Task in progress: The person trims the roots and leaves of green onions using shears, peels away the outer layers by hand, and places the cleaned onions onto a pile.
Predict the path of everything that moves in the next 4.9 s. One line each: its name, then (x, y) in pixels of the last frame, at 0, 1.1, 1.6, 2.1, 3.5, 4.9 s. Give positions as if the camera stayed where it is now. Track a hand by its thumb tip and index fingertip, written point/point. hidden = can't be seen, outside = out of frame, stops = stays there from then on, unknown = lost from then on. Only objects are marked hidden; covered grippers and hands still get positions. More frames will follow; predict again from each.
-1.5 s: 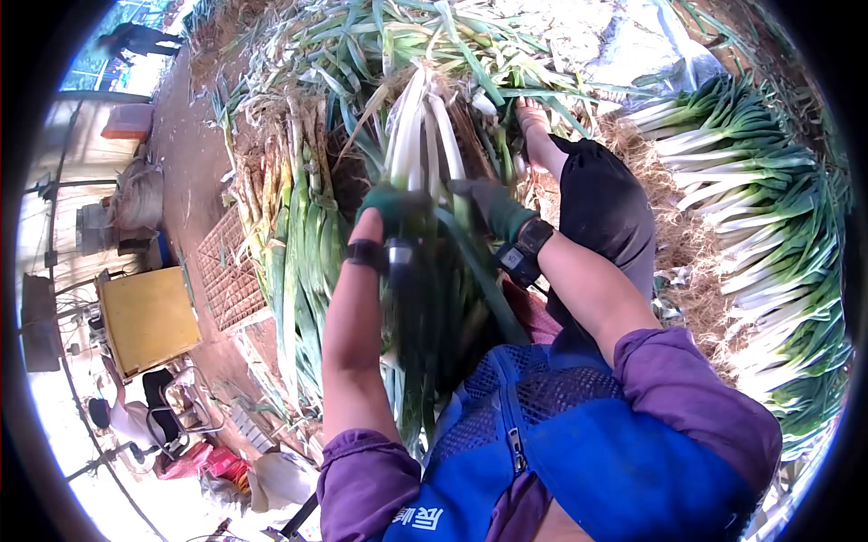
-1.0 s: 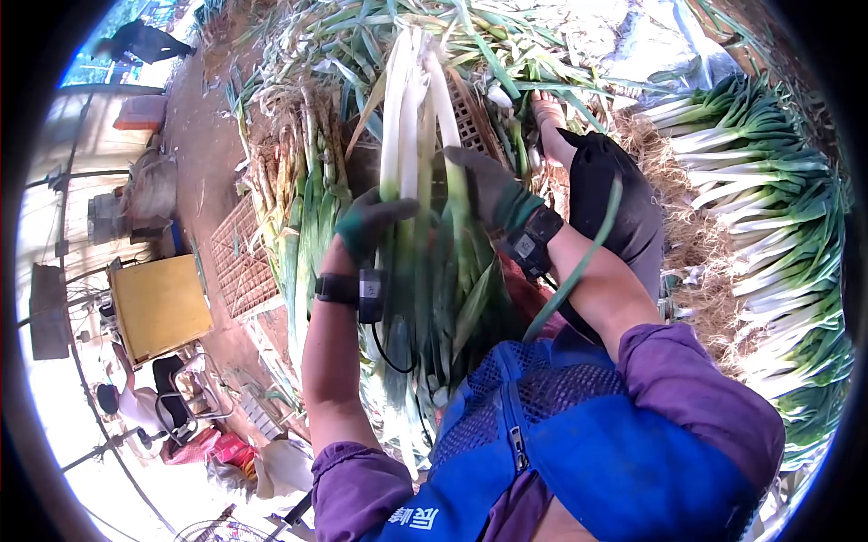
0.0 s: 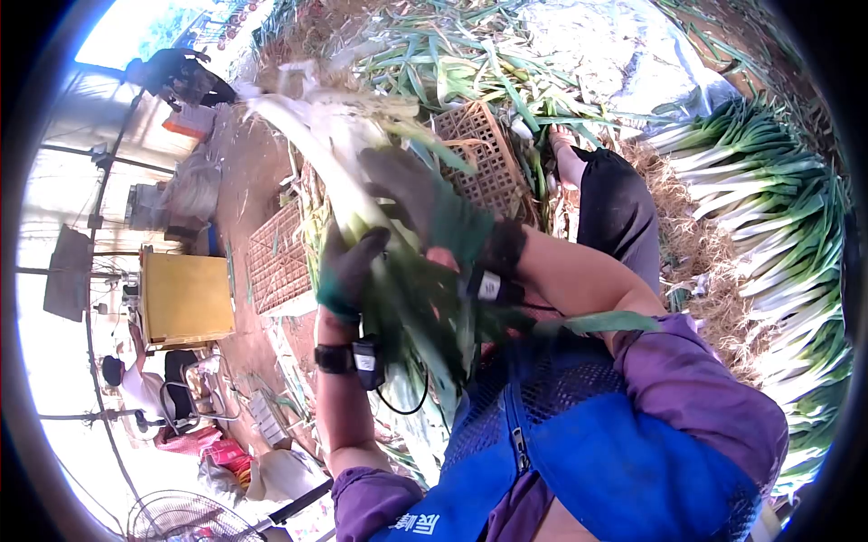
bunch of peeled green onions: (380, 237) (397, 244) (386, 261) hidden (243, 252) (140, 238)
loose outer onion leaves: hidden hidden (449, 218) hidden (595, 27) hidden
left hand: (386, 233)/(384, 205) (421, 250)/(412, 205) (393, 287)/(395, 232) unknown
right hand: (370, 169)/(354, 169) (412, 141)/(419, 63) (404, 206)/(391, 207) unknown

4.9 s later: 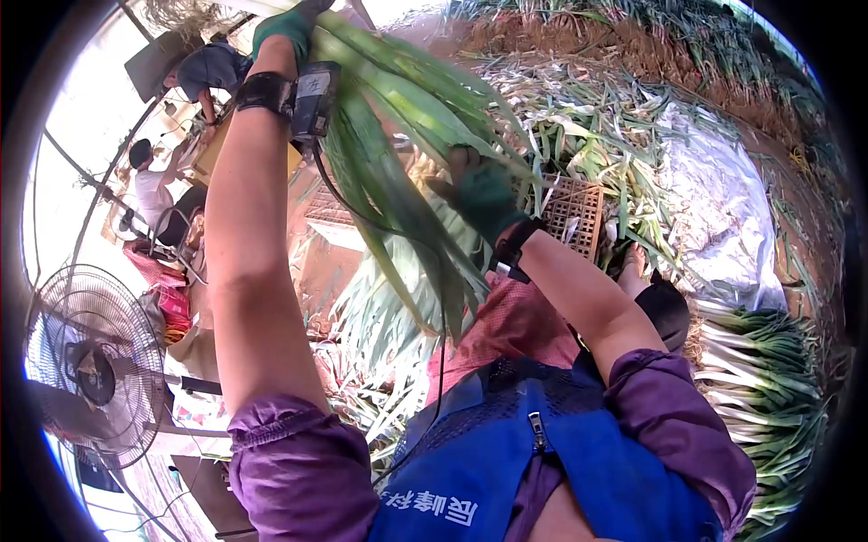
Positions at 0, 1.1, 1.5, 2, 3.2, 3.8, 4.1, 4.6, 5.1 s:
bunch of peeled green onions: (355, 68) (404, 115) (428, 115) (431, 118) hidden (769, 404) (756, 395) (734, 333) (734, 333)
left hand: outside/(317, 9) (419, 61)/(401, 61) (452, 57)/(444, 54) (457, 78)/(455, 53) (762, 152)/(762, 130) (597, 292)/(598, 288) (525, 294)/(523, 297) (552, 339)/(553, 334) (541, 346)/(544, 344)
right hand: (437, 180)/(458, 161) (616, 260)/(625, 236) (472, 154)/(473, 137) (597, 187)/(569, 142) unknown

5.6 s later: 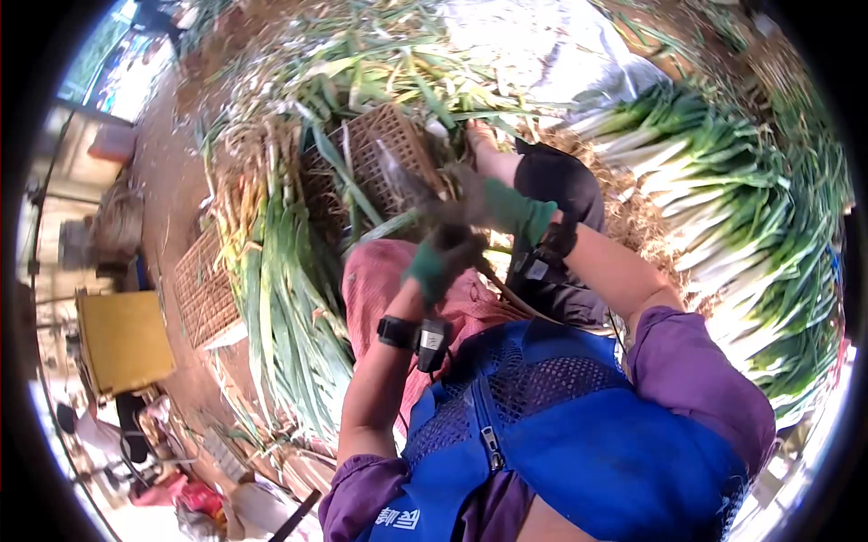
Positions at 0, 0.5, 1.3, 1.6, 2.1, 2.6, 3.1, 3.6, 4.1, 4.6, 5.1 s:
metal shears: (414, 187) (429, 227) (429, 228) (446, 223) (413, 224) (449, 264) (435, 275) (412, 196) (431, 270) (439, 215) (420, 183)
green onion: hidden (260, 196) (269, 205) (344, 221) (369, 224) (395, 232) (378, 233) (381, 229) (368, 218) (389, 218) (387, 215)
green onion: hidden hidden (287, 216) (297, 220) (314, 226) (329, 232) stops
left hand: (477, 242)/(477, 239) (312, 213)/(295, 209) (312, 250)/(302, 224) (377, 229)/(355, 210) (365, 223)/(351, 218) (385, 246)/(387, 245) (379, 241)/(370, 239) (395, 241)/(379, 245) (376, 236)/(383, 238) (411, 254)/(392, 244) (409, 252)/(395, 248)
right hand: (442, 208)/(446, 180) (438, 257)/(448, 223) (443, 263)/(454, 227) (444, 252)/(451, 235) (426, 258)/(431, 239) (476, 304)/(451, 255) (464, 308)/(460, 284) (415, 224)/(428, 219) (457, 298)/(455, 280) (457, 251)/(465, 233) (427, 207)/(439, 189)

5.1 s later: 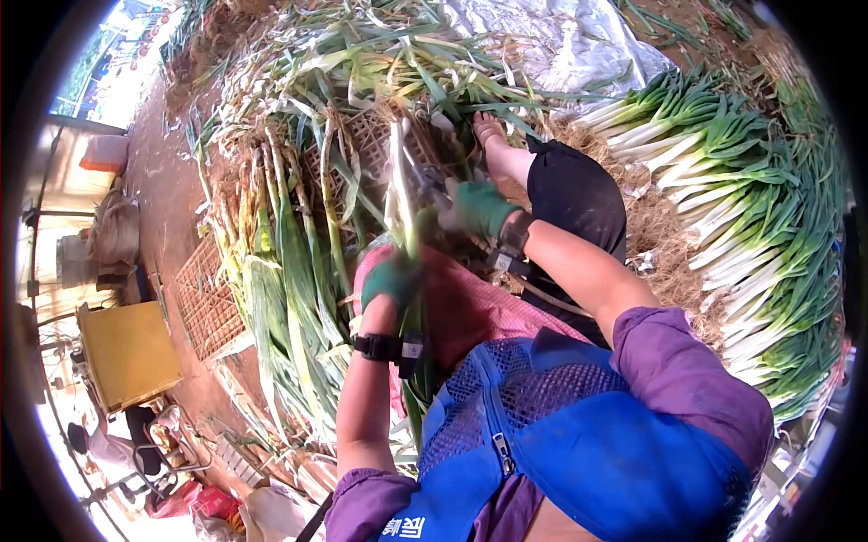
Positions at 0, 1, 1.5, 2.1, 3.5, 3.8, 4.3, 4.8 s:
metal shears: (434, 190) (475, 229) (456, 222) (455, 228) (408, 200) (395, 190) (393, 197) (378, 168)
green onion: (410, 244) (419, 228) (424, 264) stops
green onion: (334, 237) (341, 203) (346, 186) (331, 210) (401, 262) (390, 262) (379, 274) (393, 260)
left hand: (426, 266)/(408, 260) (357, 212)/(358, 219) (359, 213)/(356, 213) (339, 217)/(343, 223) (413, 287)/(419, 279) (408, 291)/(411, 284) (398, 296)/(396, 299) (407, 286)/(393, 277)
right hand: (443, 216)/(454, 195) (497, 284)/(496, 236) (470, 262)/(468, 238) (473, 270)/(467, 243) (420, 237)/(425, 216) (404, 232)/(414, 208) (413, 232)/(417, 217) (379, 182)/(381, 190)

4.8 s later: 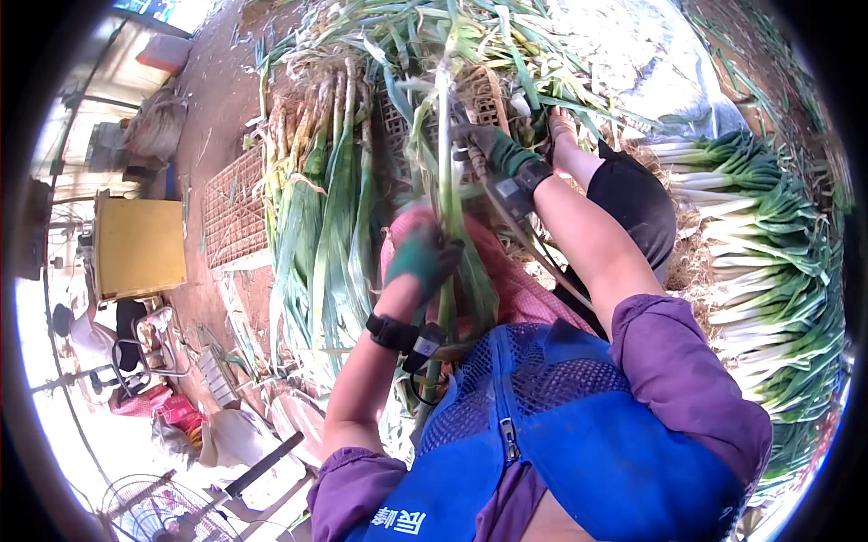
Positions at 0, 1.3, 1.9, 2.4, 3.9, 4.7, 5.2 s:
metal shears: (458, 125) (511, 210) (459, 193) (428, 156) (494, 197) (471, 232) (447, 190)
green onion: (448, 217) (466, 182) stops
green onion: (365, 190) (419, 169) (407, 183) (408, 199) (420, 174) stops
green onion: hidden hidden hidden (347, 165) (355, 193) (421, 204) (422, 207)
left hand: (456, 245)/(443, 233) (404, 201)/(403, 192) (407, 193)/(406, 194) (424, 216)/(417, 214) (357, 232)/(364, 222) (420, 269)/(431, 260) (423, 261)/(432, 255)
right hand: (456, 137)/(455, 147) (511, 251)/(514, 231) (466, 235)/(474, 226) (438, 188)/(449, 186) (498, 235)/(505, 209) (488, 274)/(487, 246) (460, 219)/(474, 218)

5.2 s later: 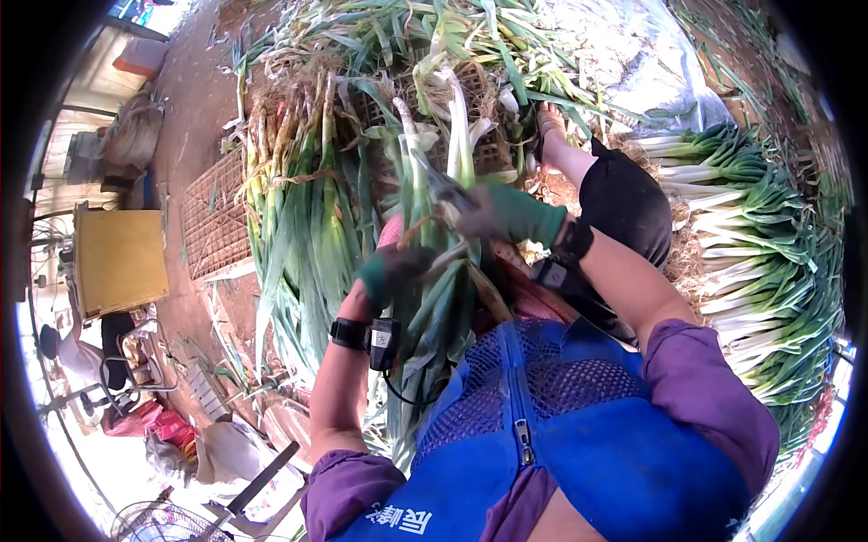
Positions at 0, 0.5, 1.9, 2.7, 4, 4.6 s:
metal shears: (448, 192) (438, 182) (466, 226) (474, 220) (428, 137) (430, 179)
green onion: (419, 210) (415, 211) (369, 194) stops
green onion: hidden (322, 165) (325, 171) (385, 174) (402, 178) (398, 171)
left hand: (422, 267)/(431, 260) (411, 230)/(414, 217) (343, 209)/(317, 197) (382, 210)/(390, 211) (410, 202)/(415, 222) (408, 199)/(409, 218)
right hand: (463, 223)/(475, 221) (452, 208)/(464, 204) (481, 259)/(491, 235) (494, 267)/(489, 242) (437, 167)/(449, 165) (445, 211)/(454, 190)

